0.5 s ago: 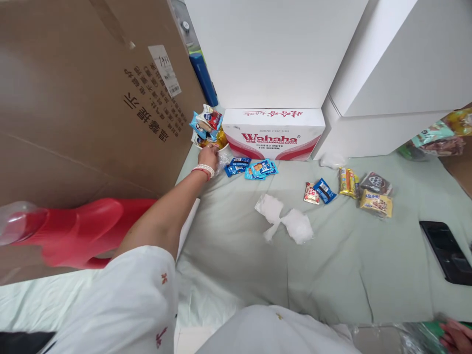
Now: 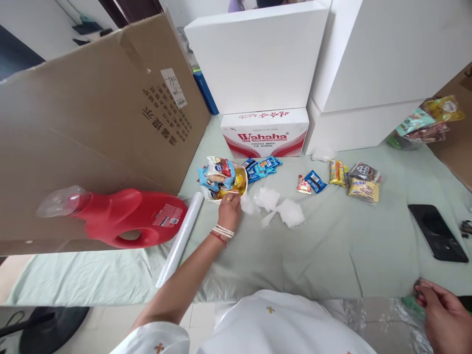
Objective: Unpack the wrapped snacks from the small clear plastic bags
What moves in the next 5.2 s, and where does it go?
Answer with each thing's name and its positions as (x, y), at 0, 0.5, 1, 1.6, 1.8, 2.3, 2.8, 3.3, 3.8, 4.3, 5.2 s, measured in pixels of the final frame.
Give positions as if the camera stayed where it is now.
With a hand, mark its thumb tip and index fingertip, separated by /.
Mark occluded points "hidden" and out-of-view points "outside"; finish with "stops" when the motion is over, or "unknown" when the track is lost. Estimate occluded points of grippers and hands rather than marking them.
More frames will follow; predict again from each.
white square bowl: (225, 185) (269, 152) (365, 257) (386, 156) (381, 159) stops
heap of assorted snack packets: (221, 177) (259, 180) (260, 171) stops
clear plastic wrap sheet: (267, 199) (267, 199) (267, 199) (267, 199) (267, 199) (266, 228) (279, 247) (278, 243) (290, 253) (288, 251) (292, 269)
left hand: (239, 200)/(243, 202) (251, 159)/(250, 158) (325, 230)/(330, 231) (279, 257)/(288, 255) (262, 256)/(270, 253) (264, 239)/(267, 241) (267, 256)/(268, 257) (261, 257)/(261, 258) (286, 255)/(282, 253) (258, 253)/(266, 252) (282, 268)/(281, 266)
right hand: (419, 283)/(421, 283) (422, 286)/(424, 284) (439, 295)/(399, 261) (386, 174)/(385, 168) (369, 176)/(369, 167) (284, 250)/(282, 240) (287, 255)/(288, 254) (299, 249)/(300, 250) (305, 259)/(306, 255) (336, 270)/(339, 253) (312, 253)/(314, 244)

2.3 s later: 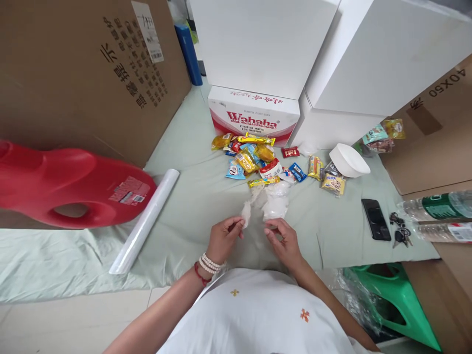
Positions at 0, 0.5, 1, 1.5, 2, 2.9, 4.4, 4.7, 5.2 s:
clear plastic wrap sheet: (246, 212) (258, 240) (256, 237) (277, 250) (278, 254) (276, 259) (258, 250) (263, 255) (257, 256)
left hand: (245, 221)/(247, 224) (249, 235)/(248, 238) (242, 238)/(240, 239) (267, 234)/(262, 234) (242, 232)/(249, 232) (263, 246)/(260, 246) (224, 283)/(238, 271) (239, 247)/(245, 244) (245, 258)/(249, 236)
right hand: (265, 231)/(263, 223) (267, 235)/(267, 235) (279, 230)/(279, 232) (285, 237)/(285, 235) (310, 246)/(312, 233) (290, 234)/(291, 227) (295, 227)/(294, 234) (297, 232)/(296, 238) (262, 184)/(259, 181)

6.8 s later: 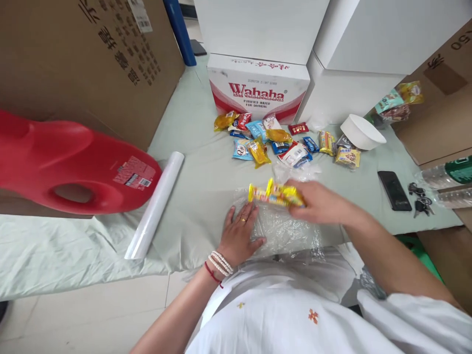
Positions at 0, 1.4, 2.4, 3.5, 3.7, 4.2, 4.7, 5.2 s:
clear plastic wrap sheet: (284, 226) (284, 226) (274, 219) (273, 220) (277, 220) (278, 220) (288, 221) (270, 217)
bunch of yellow snack sticks: (274, 195) (263, 219) (270, 218) (266, 218) (266, 217) (266, 218) (274, 220) (269, 216)
left hand: (263, 236)/(258, 207) (253, 236)/(248, 206) (239, 210)/(234, 212) (232, 207)/(231, 224) (248, 211)/(242, 201) (238, 215)/(238, 216) (270, 228)/(271, 222) (270, 230)/(274, 220)
right hand: (289, 205)/(285, 197) (265, 233)/(258, 211) (301, 206)/(306, 211) (277, 233)/(266, 228) (277, 234)/(265, 228) (277, 232)/(265, 229) (305, 215)/(304, 203) (277, 212)/(275, 216)

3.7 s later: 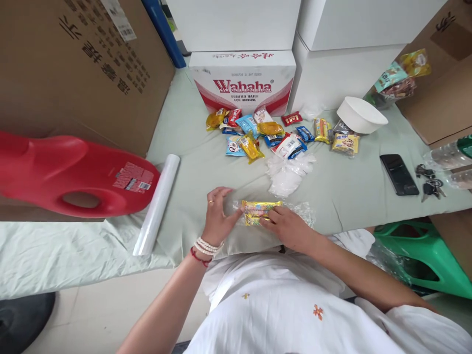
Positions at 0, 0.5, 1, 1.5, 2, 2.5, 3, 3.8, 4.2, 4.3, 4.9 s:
white square bowl: (362, 115) (362, 115) (362, 115) (362, 115) (362, 115) (362, 115) (362, 115) (369, 110) (386, 105) (382, 112) (382, 112)
clear plastic wrap sheet: (268, 213) (270, 213) (280, 213) (262, 210) (261, 209) (275, 210) (411, 95) (363, 111) (367, 113) (368, 113) (374, 116)
bunch of yellow snack sticks: (261, 211) (261, 212) (269, 213) (262, 210) (261, 209) (277, 210) (426, 83) (375, 96) (384, 85) (385, 86) (389, 90)
left hand: (242, 207)/(236, 197) (232, 211)/(233, 212) (265, 221)/(267, 216) (265, 223)/(269, 213) (238, 236)/(236, 217) (276, 218)/(270, 209) (269, 210)/(264, 208) (265, 208)/(259, 212) (264, 209)/(260, 213) (264, 209)/(260, 213) (262, 214)/(261, 216)
right hand: (273, 227)/(261, 222) (273, 225)/(261, 222) (298, 207)/(298, 195) (270, 206)/(269, 209) (260, 224)/(254, 210) (280, 214)/(273, 203) (429, 86)/(421, 81) (365, 128)/(364, 125) (368, 125)/(358, 117) (355, 127)/(347, 117) (338, 142)/(339, 138)

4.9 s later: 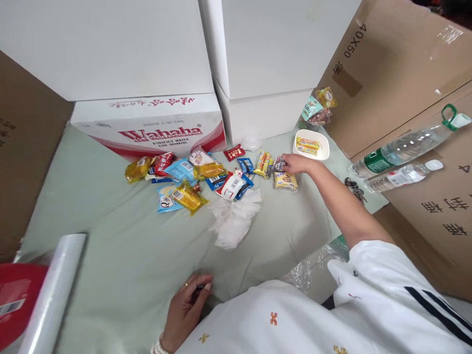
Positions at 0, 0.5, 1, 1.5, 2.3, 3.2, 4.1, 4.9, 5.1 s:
wrapped brown snack packet: (280, 164) (309, 150) (300, 155) (280, 151) stops
wrapped pale yellow snack packet: (285, 180) (285, 180) (285, 180) (278, 185) hidden (275, 139) stops
wrapped bright yellow snack bundle: (263, 164) (263, 164) (263, 164) (263, 164) (263, 164) (263, 166) (307, 147) (291, 141) (289, 146)
left hand: (211, 284)/(213, 281) (209, 284)/(212, 281) (210, 284)/(213, 281) (210, 284)/(213, 281) (209, 283)/(213, 280) (208, 286)/(213, 283) (209, 285)/(213, 281) (186, 290)/(195, 282) (171, 273)/(176, 266)
right hand: (283, 171)/(284, 165) (311, 141)/(308, 142) (302, 149)/(302, 152) (284, 184)/(288, 183) unknown

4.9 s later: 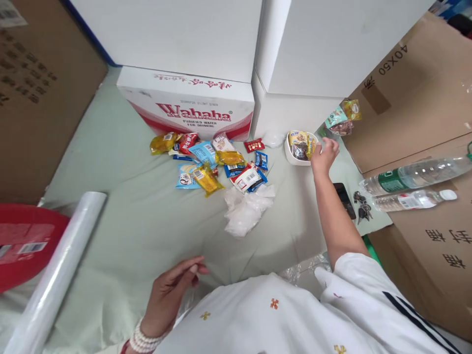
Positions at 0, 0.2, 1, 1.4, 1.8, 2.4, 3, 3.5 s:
clear plastic wrap sheet: (243, 215) (243, 215) (215, 234) (202, 268) (189, 270) (204, 251) (203, 243) (201, 250)
left hand: (197, 265)/(203, 259) (186, 245)/(188, 241) (164, 243)/(180, 239) (162, 315)/(179, 313) (170, 322)/(184, 315) (175, 261)/(177, 262) (153, 255)/(153, 245) (182, 255)/(178, 233)
right hand: (315, 146)/(315, 143) (271, 189)/(268, 183) (239, 219)/(246, 217) (246, 235)/(249, 233) (209, 255)/(206, 258) (214, 238)/(215, 238) (245, 220)/(242, 217) (239, 190)/(241, 187)

